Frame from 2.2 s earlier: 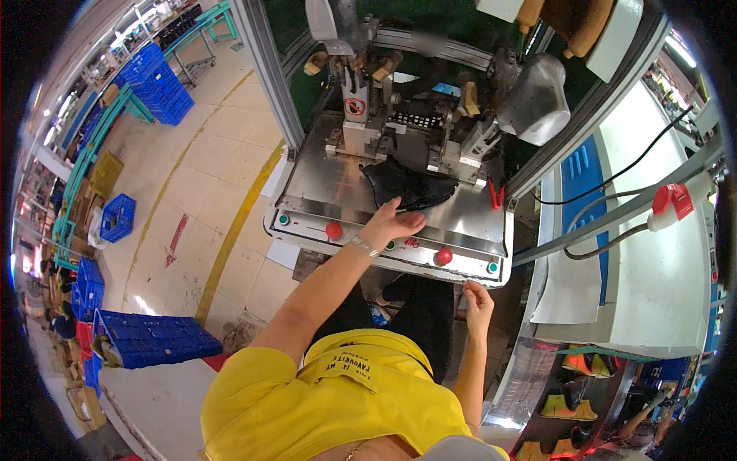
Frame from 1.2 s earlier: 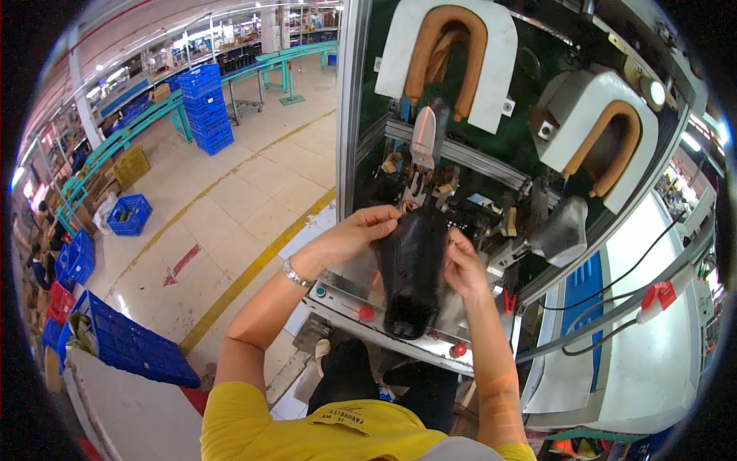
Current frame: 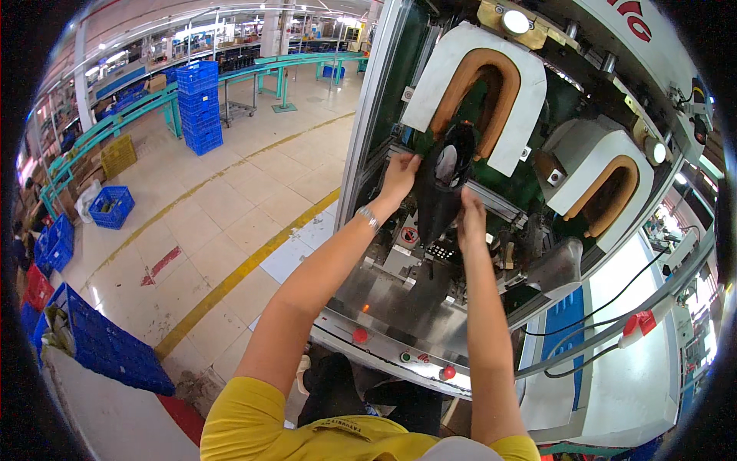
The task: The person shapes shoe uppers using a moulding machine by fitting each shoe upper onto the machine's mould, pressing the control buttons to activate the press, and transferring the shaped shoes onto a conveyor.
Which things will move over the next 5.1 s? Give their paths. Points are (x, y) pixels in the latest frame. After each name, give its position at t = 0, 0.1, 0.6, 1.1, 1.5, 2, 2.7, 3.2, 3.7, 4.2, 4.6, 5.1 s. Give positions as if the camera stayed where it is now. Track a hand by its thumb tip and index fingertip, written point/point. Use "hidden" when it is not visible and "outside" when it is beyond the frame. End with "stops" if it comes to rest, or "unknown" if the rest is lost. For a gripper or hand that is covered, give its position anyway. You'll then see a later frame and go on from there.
left hand: (418, 158)/(412, 159) (405, 187)/(400, 189) (427, 212)/(438, 194) (423, 219)/(438, 197) (413, 227)/(434, 202) (351, 261)/(352, 241) (295, 302)/(280, 289) (283, 298)/(275, 288) (280, 295)/(275, 284) (275, 295)/(269, 285) stops
right hand: (464, 190)/(462, 191) (441, 215)/(430, 213) (433, 213)/(424, 215) (432, 212)/(425, 220) (430, 218)/(424, 213) (426, 334)/(419, 328) outside outside outside outside outside outside

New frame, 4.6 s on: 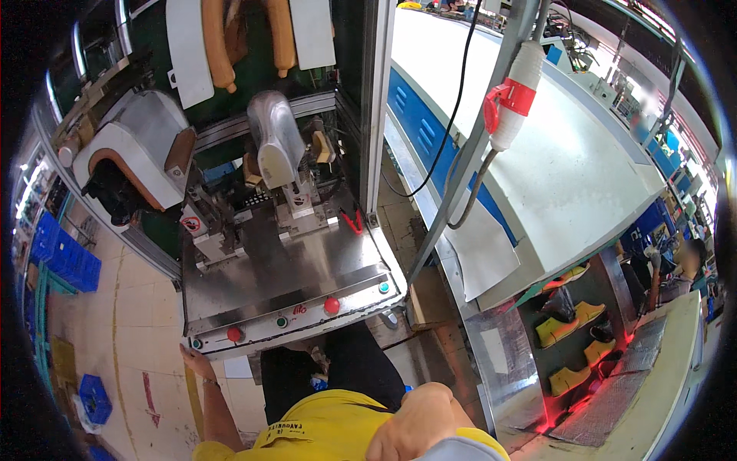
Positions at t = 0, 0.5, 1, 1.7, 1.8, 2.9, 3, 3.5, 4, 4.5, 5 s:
black leather shoe upper: (558, 305) (558, 305) (558, 305) (558, 305) (583, 293) (366, 261) (357, 271) (308, 142) (303, 145) (271, 159) (278, 150)
left hand: (188, 348)/(179, 343) (187, 347)/(180, 344) (184, 346)/(180, 345) (227, 370)/(228, 371) (237, 371)/(240, 372) (284, 255)/(314, 231) (277, 267)/(302, 235) (254, 126)/(255, 121) (260, 123)/(259, 120) (318, 251)/(301, 204) (326, 256)/(312, 216)
right hand: outside outside (508, 324)/(509, 322) (576, 303)/(582, 303) (594, 310)/(597, 309) (415, 251)/(418, 250) (379, 229)/(382, 225) (323, 113)/(322, 113) (325, 117)/(323, 117) (330, 200)/(317, 203) (334, 185)/(320, 184)

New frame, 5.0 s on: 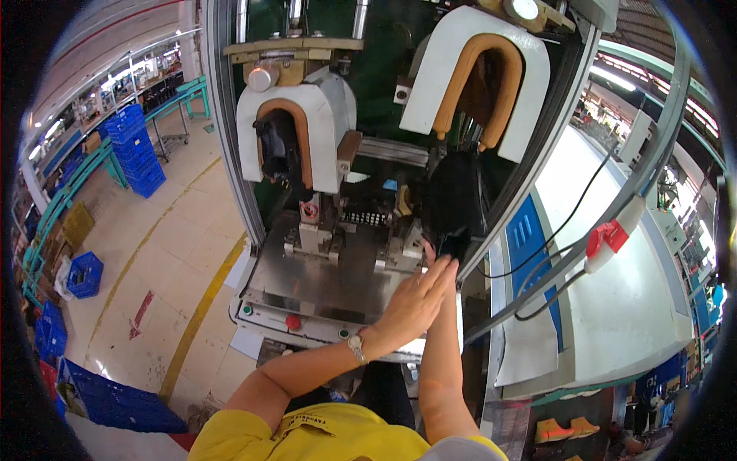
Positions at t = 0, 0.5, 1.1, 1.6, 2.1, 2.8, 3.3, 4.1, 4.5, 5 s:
black leather shoe upper: (280, 150) (280, 150) (280, 150) (280, 150) (280, 150) (268, 147) (459, 383) (572, 400) stops
black leather shoe upper: (453, 202) (452, 205) (455, 182) stops
left hand: (442, 298)/(453, 264) (441, 299)/(450, 269) (352, 315)/(357, 297) (314, 322)/(310, 312) (271, 231)/(271, 224) (208, 154)/(207, 140) (403, 327)/(409, 324) (347, 359)/(353, 358) (315, 344)/(319, 352) (333, 371)/(334, 371)
right hand: (450, 242)/(440, 236) (438, 254)/(430, 246) (451, 330)/(469, 324) (450, 339)/(468, 330) (467, 336)/(468, 333) (455, 343)/(464, 339) (473, 402)/(476, 386) (518, 440)/(519, 439) (523, 448)/(525, 446) (548, 449)/(543, 447)

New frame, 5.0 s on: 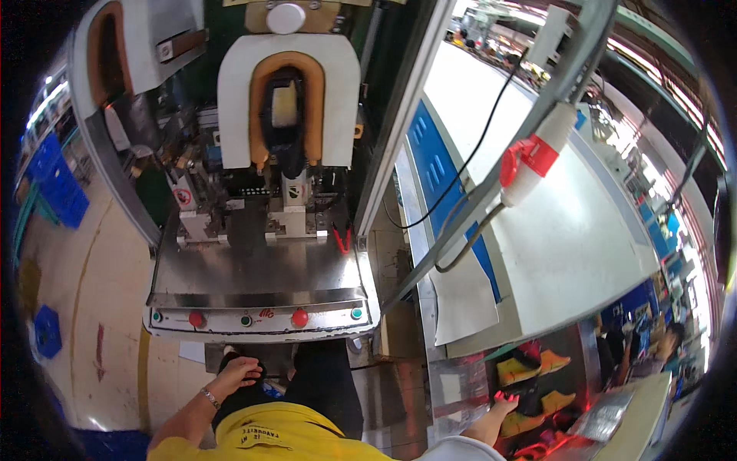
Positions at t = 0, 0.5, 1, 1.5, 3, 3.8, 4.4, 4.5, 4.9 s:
black leather shoe upper: (526, 398) (549, 396) (331, 333) (175, 265) (148, 133) (143, 141) (139, 131) (134, 131) (127, 137)
left hand: (254, 362)/(256, 363) (310, 376)/(317, 374) (292, 324)/(346, 345) (150, 287)/(170, 271) (133, 117)/(132, 114) (145, 182)/(140, 177) (141, 179)/(138, 157) (141, 181)/(137, 161) (146, 183)/(143, 162)
right hand: (520, 394)/(514, 392) (571, 401)/(573, 396) (357, 434)/(347, 435) (224, 336)/(217, 316) (172, 106)/(175, 102) (181, 177)/(172, 176) (200, 153)/(193, 155) (201, 153)/(193, 157) (193, 158)/(186, 158)

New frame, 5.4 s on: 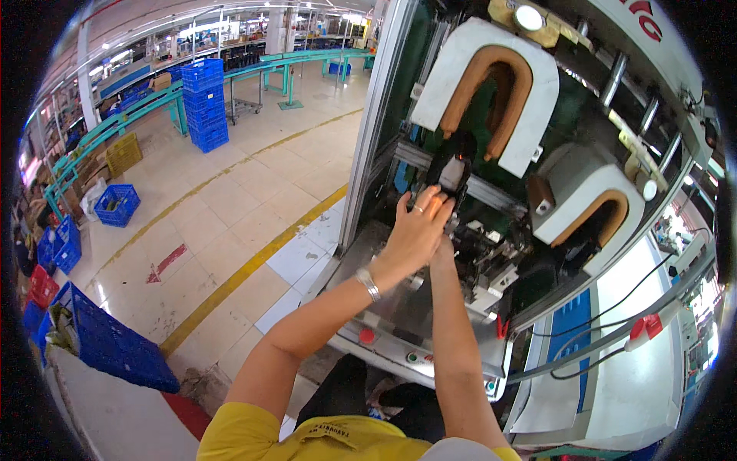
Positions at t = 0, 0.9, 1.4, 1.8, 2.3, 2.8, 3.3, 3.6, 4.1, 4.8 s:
black leather shoe upper: (558, 263) (558, 263) (570, 312) (540, 408) outside (567, 460) stops
black leather shoe upper: hidden hidden hidden hidden outside outside outside outside outside (548, 435)
left hand: (440, 229)/(449, 203) (310, 311)/(295, 295) (434, 325)/(437, 304) (520, 395)/(527, 386) (463, 450)/(466, 447) (478, 430)/(482, 426) (559, 439)/(580, 430) (560, 452)/(593, 429) (560, 448)/(593, 431) (525, 425)/(519, 431)
right hand: (435, 221)/(431, 214) (585, 335)/(599, 320) (604, 332)/(614, 327) (605, 400)/(595, 379) outside outside outside outside outside (543, 450)/(544, 451)

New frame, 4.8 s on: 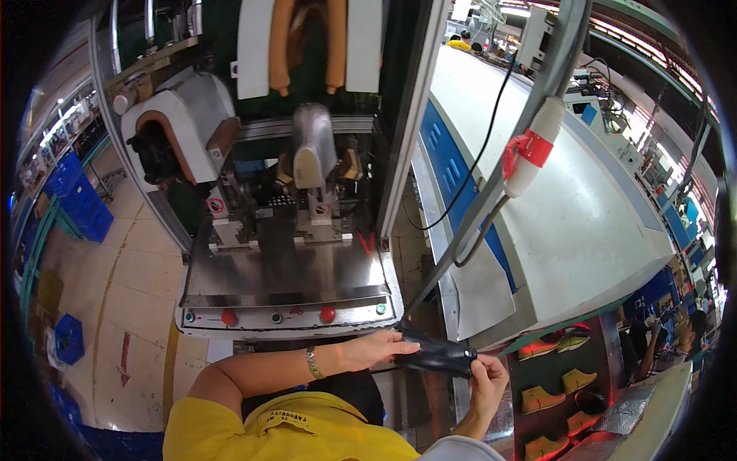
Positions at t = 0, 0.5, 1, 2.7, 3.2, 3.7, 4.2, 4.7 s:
black leather shoe upper: (438, 355) (300, 320) (269, 290) (301, 160) (307, 156) (297, 156) (277, 159) (277, 159)
left hand: (418, 345)/(420, 353) (335, 305)/(346, 294) (287, 263)/(294, 251) (334, 252)/(335, 211) (326, 247)/(328, 213) (330, 255)/(325, 220) (315, 280)/(308, 244) (289, 287)/(292, 276)
right hand: (476, 363)/(478, 363) (447, 307)/(440, 299) (369, 225)/(375, 225) (381, 206)/(369, 197) (348, 195)/(343, 186) (344, 201)/(347, 196) (378, 233)/(383, 229) (398, 308)/(414, 297)

